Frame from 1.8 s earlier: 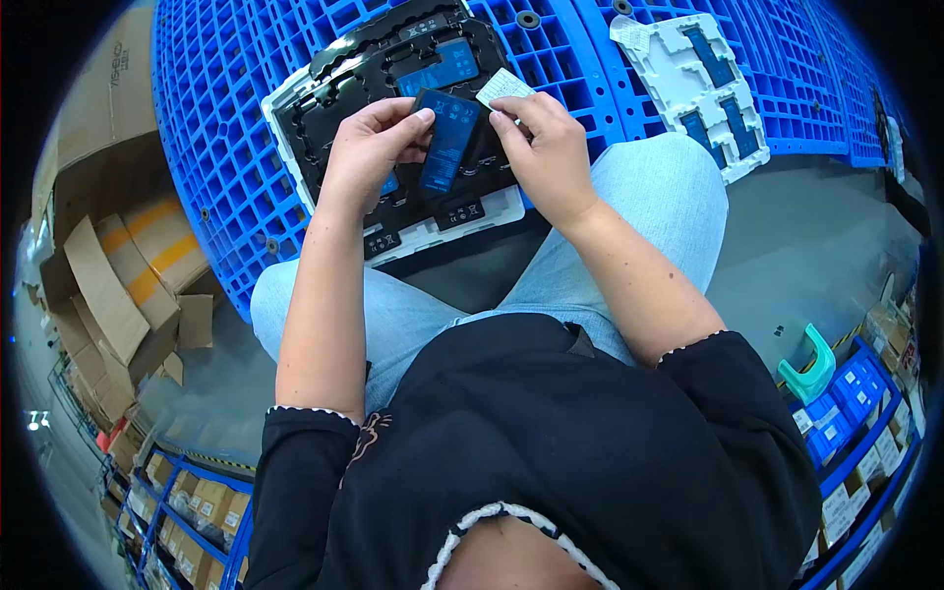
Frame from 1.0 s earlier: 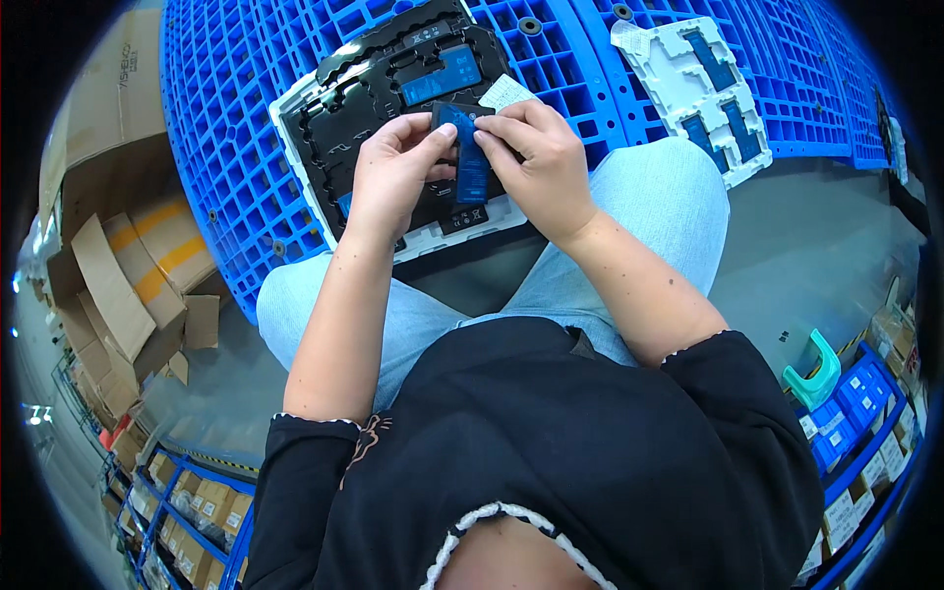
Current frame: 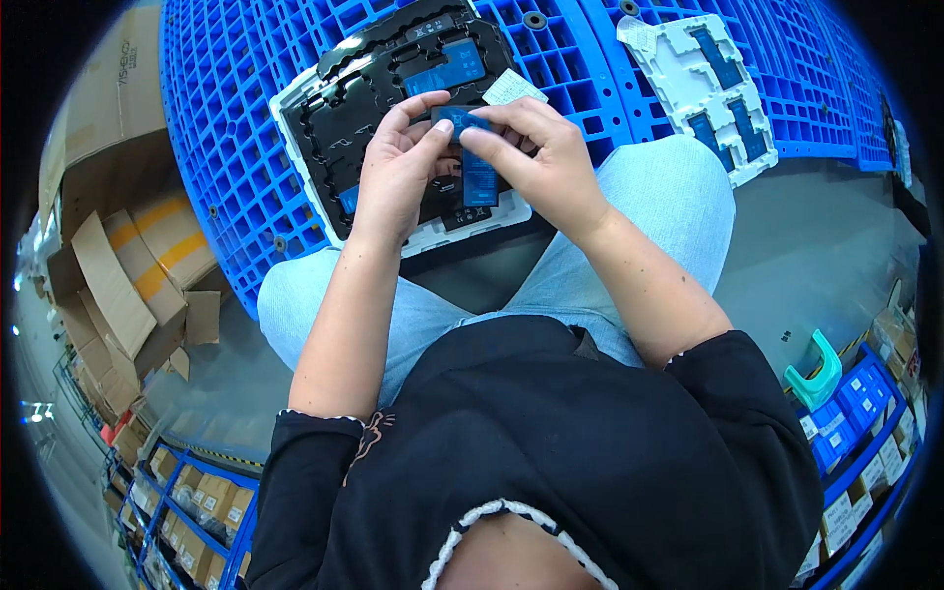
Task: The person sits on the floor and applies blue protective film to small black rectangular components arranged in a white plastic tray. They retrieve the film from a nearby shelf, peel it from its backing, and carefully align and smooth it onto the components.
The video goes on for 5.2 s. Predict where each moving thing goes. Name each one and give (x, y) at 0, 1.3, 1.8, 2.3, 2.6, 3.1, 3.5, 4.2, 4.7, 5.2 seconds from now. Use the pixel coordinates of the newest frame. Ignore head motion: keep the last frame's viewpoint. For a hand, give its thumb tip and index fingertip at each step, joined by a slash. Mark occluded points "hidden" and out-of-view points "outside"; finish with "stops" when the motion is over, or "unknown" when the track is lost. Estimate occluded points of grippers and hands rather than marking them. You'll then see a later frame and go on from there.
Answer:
black L-shaped battery with blue film: (475, 152) (466, 141) (464, 138) (474, 142) (466, 142) (469, 143) (474, 156) (488, 164) (468, 174) (468, 178)
left hand: (450, 118)/(447, 97) (439, 126)/(434, 86) (451, 119)/(433, 89) (469, 125)/(454, 94) (454, 122)/(436, 95) (455, 122)/(437, 92) (458, 116)/(450, 105) (469, 135)/(474, 117) (465, 132)/(458, 129) (464, 133)/(457, 129)
right hand: (483, 139)/(479, 122) (497, 119)/(501, 93) (480, 152)/(483, 130) (486, 153)/(503, 152) (487, 157)/(496, 153) (485, 154)/(490, 139) (496, 139)/(502, 135) (505, 133)/(513, 128) (503, 134)/(500, 132) (491, 158)/(498, 141)

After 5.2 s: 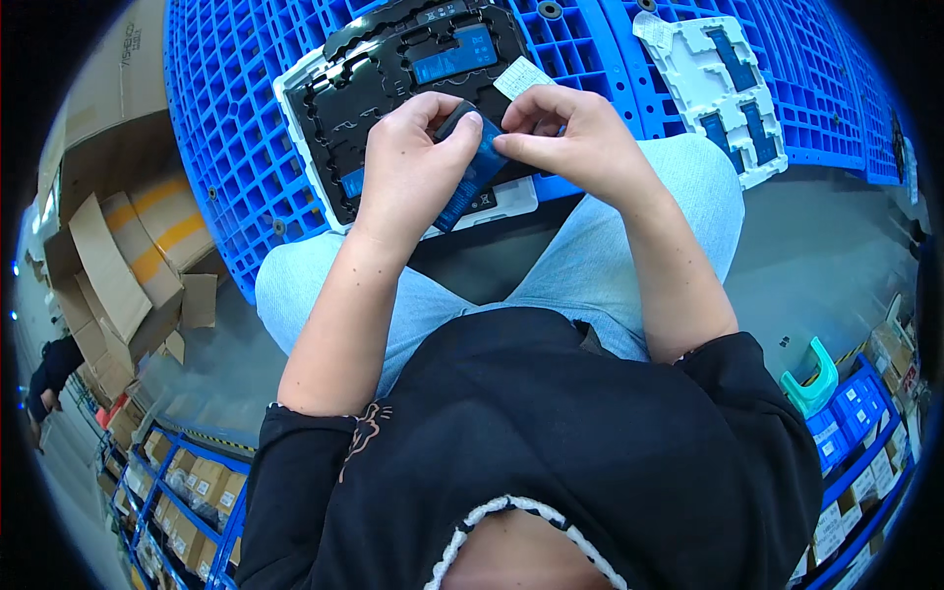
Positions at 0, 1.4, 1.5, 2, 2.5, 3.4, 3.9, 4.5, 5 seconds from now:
black L-shaped battery with blue film: (476, 165) (497, 161) (500, 164) (500, 177) (496, 180) (476, 167) (470, 157) (469, 147) (481, 151)
left hand: (474, 119)/(467, 115) (491, 133)/(480, 121) (492, 134)/(481, 122) (500, 144)/(491, 135) (503, 144)/(492, 130) (477, 129)/(471, 120) (466, 118)/(466, 108) (469, 134)/(451, 90) (461, 156)/(437, 116)
right hand: (502, 146)/(508, 128) (513, 141)/(515, 141) (513, 143)/(517, 143) (519, 142)/(517, 150) (522, 139)/(523, 148) (593, 66)/(585, 75) (614, 54)/(617, 49) (622, 52)/(631, 30) (492, 142)/(495, 159)

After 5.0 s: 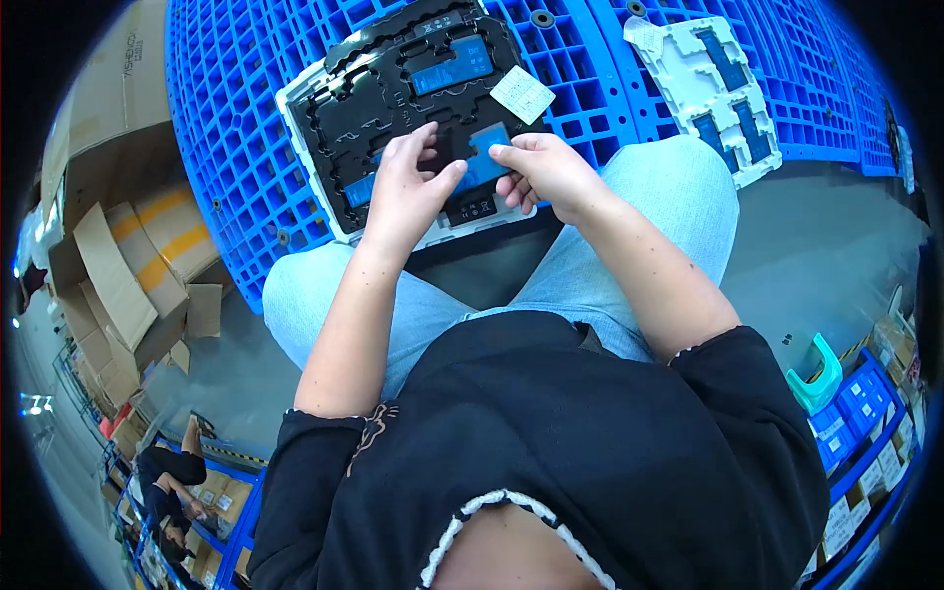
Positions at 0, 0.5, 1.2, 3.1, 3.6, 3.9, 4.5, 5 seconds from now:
black L-shaped battery with blue film: (479, 159) (765, 125) stops
black tray of blue-filmed batteries: (416, 122) (416, 122) (411, 131) (722, 91) (709, 102) (707, 88) stops
black tray of bare batteries: (403, 28) (403, 28) (403, 28) (403, 28) (403, 28) (440, 102) (439, 84) (345, 21)
left hand: (460, 164)/(436, 126) (460, 205)/(456, 171) (382, 172)/(341, 154) (360, 194)/(330, 182) (393, 196)/(369, 198) (418, 207)/(443, 215) (371, 164)/(395, 168) (238, 115)/(243, 98)
right hand: (490, 150)/(493, 167) (506, 156)/(524, 161) (538, 136)/(566, 131) (811, 134)/(806, 120) (761, 39)/(767, 37) (431, 17)/outside outside outside

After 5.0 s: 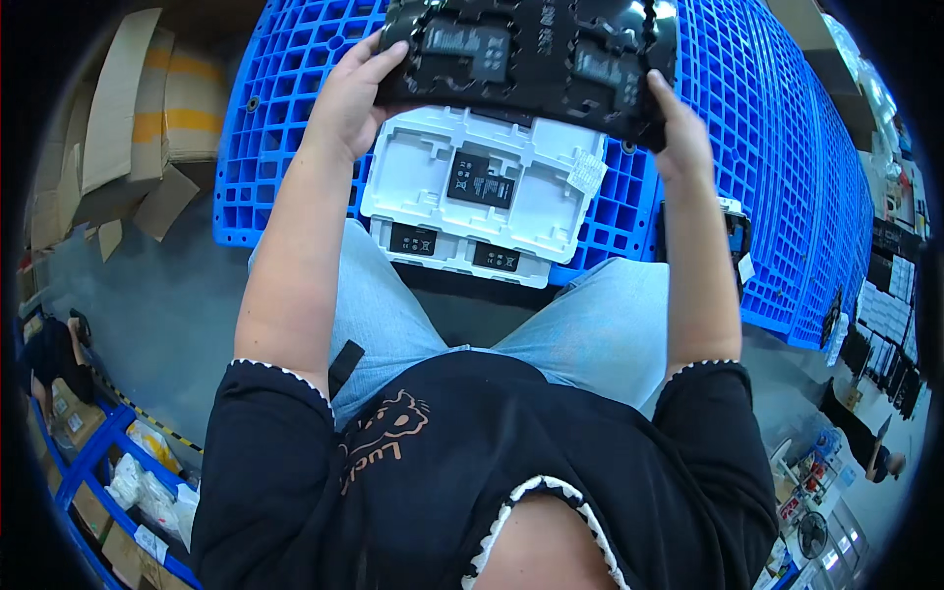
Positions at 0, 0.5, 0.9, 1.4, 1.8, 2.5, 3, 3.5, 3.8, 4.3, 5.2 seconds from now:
black tray of bare batteries: (531, 52) (500, 186) (490, 185) (490, 185) (490, 185) (490, 185) (490, 185) (490, 185) hidden hidden hidden
left hand: (406, 44)/(409, 32) (404, 187)/(386, 195) (359, 207)/(341, 186) (334, 387)/(324, 328) (327, 446)/(324, 412) (448, 497)/(443, 469) (449, 528)/(445, 507) outside outside unknown
right hand: (652, 77)/(641, 95) (582, 224)/(585, 225) (613, 236)/(637, 205) (592, 287)/(628, 219) (597, 290)/(631, 222) (563, 315)/(597, 288) (703, 327)/(703, 310) (328, 379)/(344, 357) (265, 483)/(263, 471) (127, 381)/(134, 369) unknown

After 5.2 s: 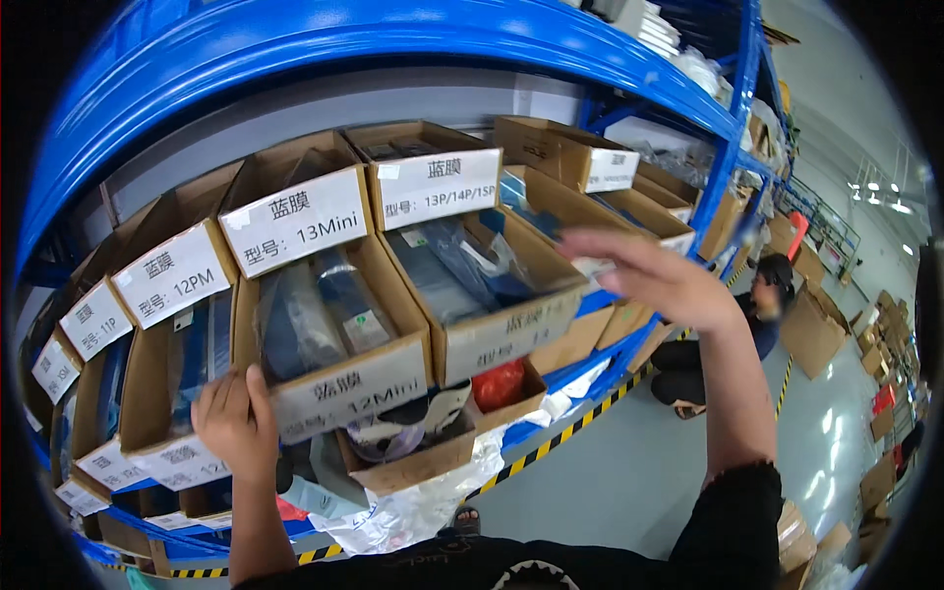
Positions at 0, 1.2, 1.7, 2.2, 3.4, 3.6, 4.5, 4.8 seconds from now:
blue film sheet on clear backing: hidden hidden (400, 96) (355, 121) (318, 194) (327, 191) (332, 198) (327, 199)
clear plastic bag of blue films: hidden (451, 123) (451, 123) (451, 123) (391, 139) (424, 134) (411, 147) (410, 150)
left hand: (252, 375)/(247, 380) (232, 388)/(251, 415) (268, 274)/(269, 290) (372, 134)/(371, 149) (311, 196)/(319, 201) (318, 193)/(326, 201) (325, 205)/(318, 197) (323, 201)/(288, 189)
right hand: (603, 282)/(573, 242) (403, 177)/(416, 173) (415, 93)/(405, 89) (360, 157)/(346, 147) (396, 140)/(408, 143) (437, 131)/(441, 135) (438, 173)/(435, 176) (426, 150)/(424, 153)

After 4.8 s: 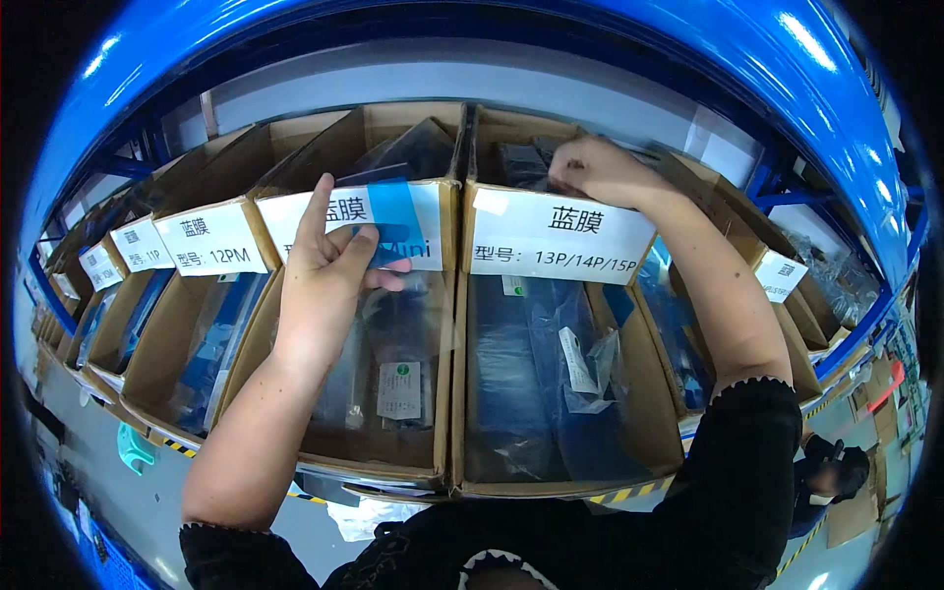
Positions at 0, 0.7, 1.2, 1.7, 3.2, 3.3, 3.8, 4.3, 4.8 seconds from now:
blue film sheet on clear backing: (386, 218) (394, 221) (397, 220) (412, 237) (574, 270) (578, 269) (559, 259) (528, 228) (577, 235)
clear plastic bag of blue films: (537, 167) (601, 169) (591, 181) (599, 164) (610, 174) stops
blue film sheet on clear backing: hidden hidden hidden (642, 129) (614, 271) (616, 273) (625, 226) (666, 153) (692, 136)
left hand: (371, 227)/(341, 187) (375, 233)/(364, 186) (377, 224)/(386, 188) (387, 233)/(413, 212) (593, 218)/(589, 250) (614, 208)/(605, 246) (584, 176)/(593, 203) (583, 191)/(567, 152) (633, 194)/(613, 190)
right hand: (559, 173)/(557, 176) (630, 129)/(623, 129) (632, 166)/(602, 168) (648, 108)/(635, 111) (643, 239)/(642, 224) (644, 236)/(638, 219) (620, 327)/(621, 234) (694, 166)/(673, 166) (645, 227)/(676, 155)

